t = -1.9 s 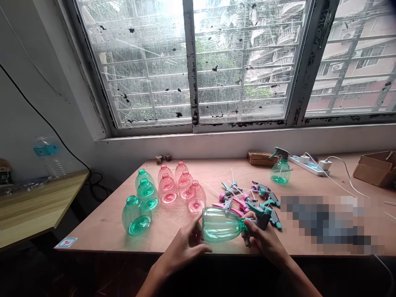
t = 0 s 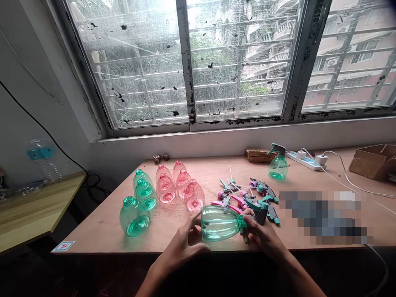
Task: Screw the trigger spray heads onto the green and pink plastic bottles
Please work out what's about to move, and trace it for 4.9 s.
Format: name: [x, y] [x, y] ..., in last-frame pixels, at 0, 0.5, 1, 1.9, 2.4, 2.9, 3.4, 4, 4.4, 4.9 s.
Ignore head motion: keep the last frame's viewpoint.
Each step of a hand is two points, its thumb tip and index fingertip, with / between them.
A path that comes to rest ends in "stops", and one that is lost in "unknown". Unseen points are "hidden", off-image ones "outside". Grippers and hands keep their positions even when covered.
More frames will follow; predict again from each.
green plastic bottle: [220, 224] [220, 224] [221, 224] [219, 225] [222, 233] stops
left hand: [207, 247]/[204, 211] [205, 242]/[200, 208] [206, 244]/[201, 212] [205, 240]/[200, 207] [203, 230]/[203, 213] [202, 229]/[209, 219] [204, 234]/[210, 231] [205, 235]/[211, 225] [204, 236]/[213, 235] [202, 231]/[207, 246]

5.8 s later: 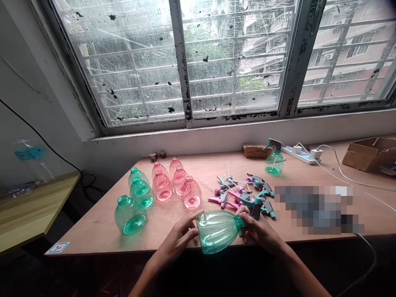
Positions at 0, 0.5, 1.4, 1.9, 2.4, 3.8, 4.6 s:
green plastic bottle: [217, 231] [217, 232] [217, 225] [214, 216] [213, 219] [201, 259] hidden
teal and grey trigger spray head: [252, 211] [251, 210] [249, 206] [247, 205] [247, 206] [249, 239] hidden
left hand: [199, 228]/[203, 212] [199, 230]/[201, 207] [199, 228]/[203, 208] [195, 215]/[206, 222] [195, 221]/[196, 197] [190, 272]/[187, 238] [197, 231]/[191, 204]
right hand: [240, 214]/[240, 219] [239, 215]/[240, 219] [236, 211]/[238, 215] [234, 209]/[236, 213] [233, 209]/[234, 215] [228, 233]/[230, 248] unknown

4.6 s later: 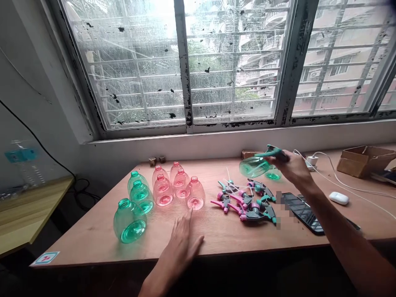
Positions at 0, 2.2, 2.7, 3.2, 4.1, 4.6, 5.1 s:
pink plastic bottle: [195, 194] [195, 194] [195, 194] [195, 194] [204, 195] [197, 212] [189, 201]
pink and grey trigger spray head: [224, 203] [224, 203] [224, 203] [224, 203] [224, 203] [223, 219] [218, 254]

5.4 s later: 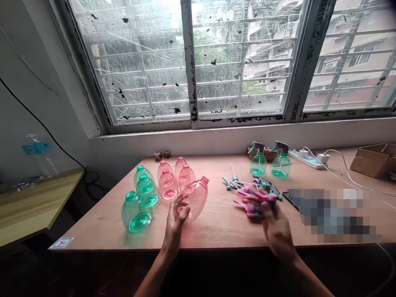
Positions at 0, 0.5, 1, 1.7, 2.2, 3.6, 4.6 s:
pink plastic bottle: [194, 199] [205, 213] [203, 213] [208, 216] [212, 223] [212, 220] [217, 220]
pink and grey trigger spray head: [265, 200] [267, 205] [276, 201] [249, 212] [249, 218] [250, 215] [255, 214]
left hand: [186, 205]/[183, 195] [195, 217]/[196, 203] [191, 216]/[193, 200] [200, 227]/[195, 199] [206, 238]/[200, 202] [208, 245]/[194, 196] unknown
right hand: [263, 204]/[256, 191] [275, 194]/[265, 190] [283, 196]/[270, 194] [241, 214]/[237, 206] [235, 221]/[234, 217] [237, 218]/[238, 219] [241, 216]/[241, 214]

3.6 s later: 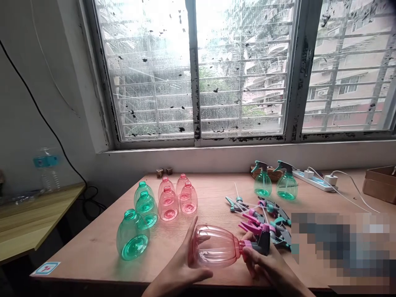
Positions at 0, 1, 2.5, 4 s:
pink and grey trigger spray head: [259, 242] [264, 241] [267, 242] [267, 243]

